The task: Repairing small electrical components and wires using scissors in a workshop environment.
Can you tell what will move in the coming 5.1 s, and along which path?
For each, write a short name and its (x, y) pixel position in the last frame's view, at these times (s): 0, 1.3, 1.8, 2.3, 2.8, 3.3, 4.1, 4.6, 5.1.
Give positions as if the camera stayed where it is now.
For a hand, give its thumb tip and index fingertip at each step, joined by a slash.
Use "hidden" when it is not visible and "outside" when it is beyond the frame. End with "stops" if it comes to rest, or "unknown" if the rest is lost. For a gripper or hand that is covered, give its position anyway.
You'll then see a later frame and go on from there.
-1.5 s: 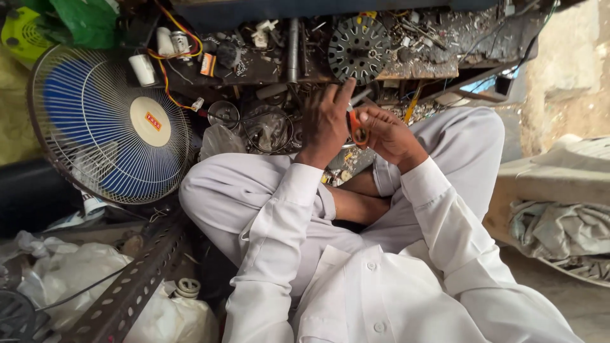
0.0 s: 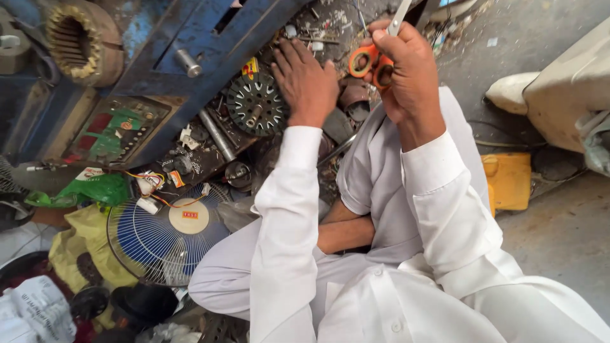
left hand: (326, 62)/(291, 37) (287, 51)/(288, 29) (305, 46)/(309, 43) (284, 50)/(284, 42) (299, 32)/(293, 31) (267, 41)/(265, 31) (319, 30)/(326, 22) (319, 25)/(321, 24) (319, 14)/(318, 23)
right hand: (379, 36)/(374, 31) (394, 24)/(389, 24) (393, 28)/(388, 29) (392, 28)/(387, 28) (389, 27)/(382, 29) (390, 26)/(383, 24) (385, 30)/(378, 27) (382, 34)/(377, 32) (380, 31)/(373, 28)

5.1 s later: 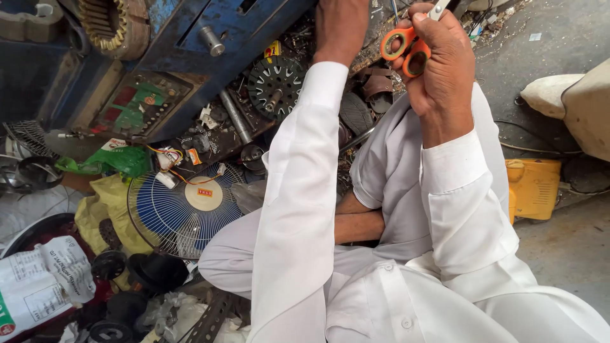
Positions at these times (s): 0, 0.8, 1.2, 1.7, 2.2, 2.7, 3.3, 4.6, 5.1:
orange-handled scissors: (414, 41) (416, 38) (416, 38) (419, 44) (427, 40) (313, 165) (284, 200) (295, 194) (304, 194)
left hand: outside outside (360, 7)/outside unknown
right hand: (424, 16)/(416, 12) (423, 16)/(415, 12) (423, 20)/(415, 16) (423, 21)/(417, 17) (428, 20)/(424, 12) (317, 175)/(320, 159) (379, 34)/(374, 19) unknown

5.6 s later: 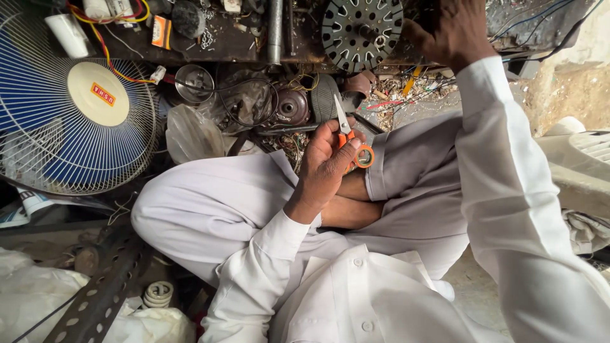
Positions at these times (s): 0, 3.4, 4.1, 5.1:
orange-handled scissors: (349, 140) (351, 149) (344, 169) (346, 175)

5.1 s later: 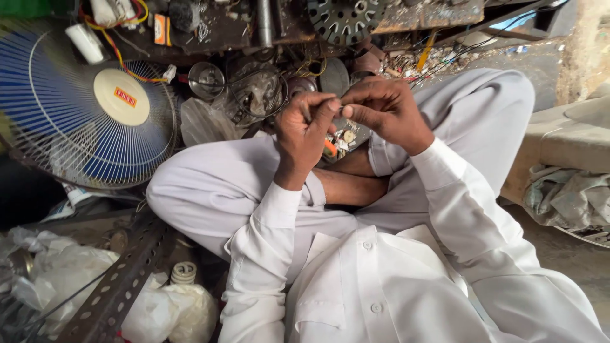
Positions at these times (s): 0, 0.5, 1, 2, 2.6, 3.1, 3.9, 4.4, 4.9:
orange-handled scissors: (328, 146) (323, 132) (322, 121) (325, 121) (322, 125) (326, 128) hidden hidden hidden
thin metal rod: (340, 106) (330, 84) (333, 53) (341, 60) (338, 69) (346, 66) (345, 72) (346, 68) (351, 67)
left hand: (334, 102)/(331, 101) (324, 88)/(324, 78) (320, 66)/(321, 67) (330, 71)/(329, 68) (326, 71)/(324, 66) (337, 76)/(334, 69) (344, 73)/(343, 73) (336, 72)/(330, 74) (341, 77)/(335, 76)
right hand: (347, 112)/(345, 99) (352, 81)/(346, 69) outside outside outside (365, 65)/(358, 57) (356, 63)/(355, 61) (377, 56)/(368, 54) (377, 55)/(372, 52)

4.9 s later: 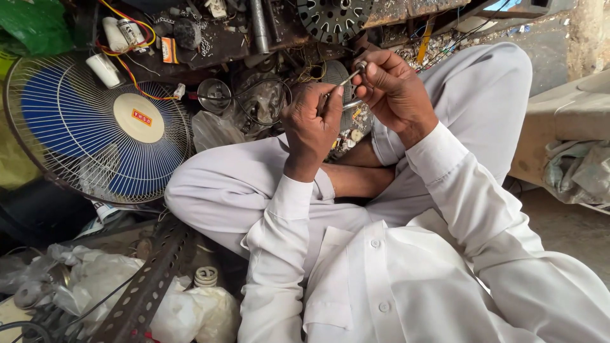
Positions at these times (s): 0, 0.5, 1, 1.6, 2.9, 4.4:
thin metal rod: (349, 78) (345, 86) (338, 89) (338, 85) (331, 93) (329, 79)
small metal bushing: (361, 66) (359, 76) (351, 84) (353, 82) hidden hidden
left hand: (339, 88)/(333, 89) (336, 94)/(335, 91) (328, 92)/(328, 93) (327, 87)/(327, 88) (320, 91)/(317, 89) (327, 82)/(323, 81)
right hand: (373, 63)/(368, 61) (367, 76)/(360, 65) (354, 88)/(349, 77) (353, 93)/(342, 75) (343, 89)/(344, 88) (345, 76)/(345, 89)

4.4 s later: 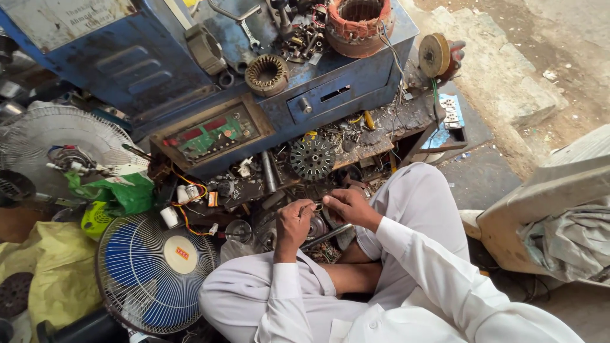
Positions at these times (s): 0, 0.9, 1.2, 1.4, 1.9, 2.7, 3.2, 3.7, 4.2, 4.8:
small metal bushing: hidden hidden hidden hidden hidden (310, 190) (308, 193) (305, 196) (298, 165) (304, 160)
left hand: (315, 203)/(313, 203) (316, 202)/(313, 203) (316, 203)/(316, 202) (319, 212)/(316, 209) (318, 211)/(316, 205) (316, 205)/(315, 198) (302, 203)/(300, 195) (306, 200)/(303, 189) (301, 168)/(298, 157) (305, 165)/(304, 153)
right hand: (328, 198)/(331, 208) (323, 194)/(329, 210) (324, 194)/(323, 198) (322, 204)/(321, 202) (323, 205)/(322, 197) (322, 208)/(315, 200) (320, 206)/(323, 206) (327, 191)/(324, 197) (312, 196)/(309, 196) (305, 197)/(305, 196)

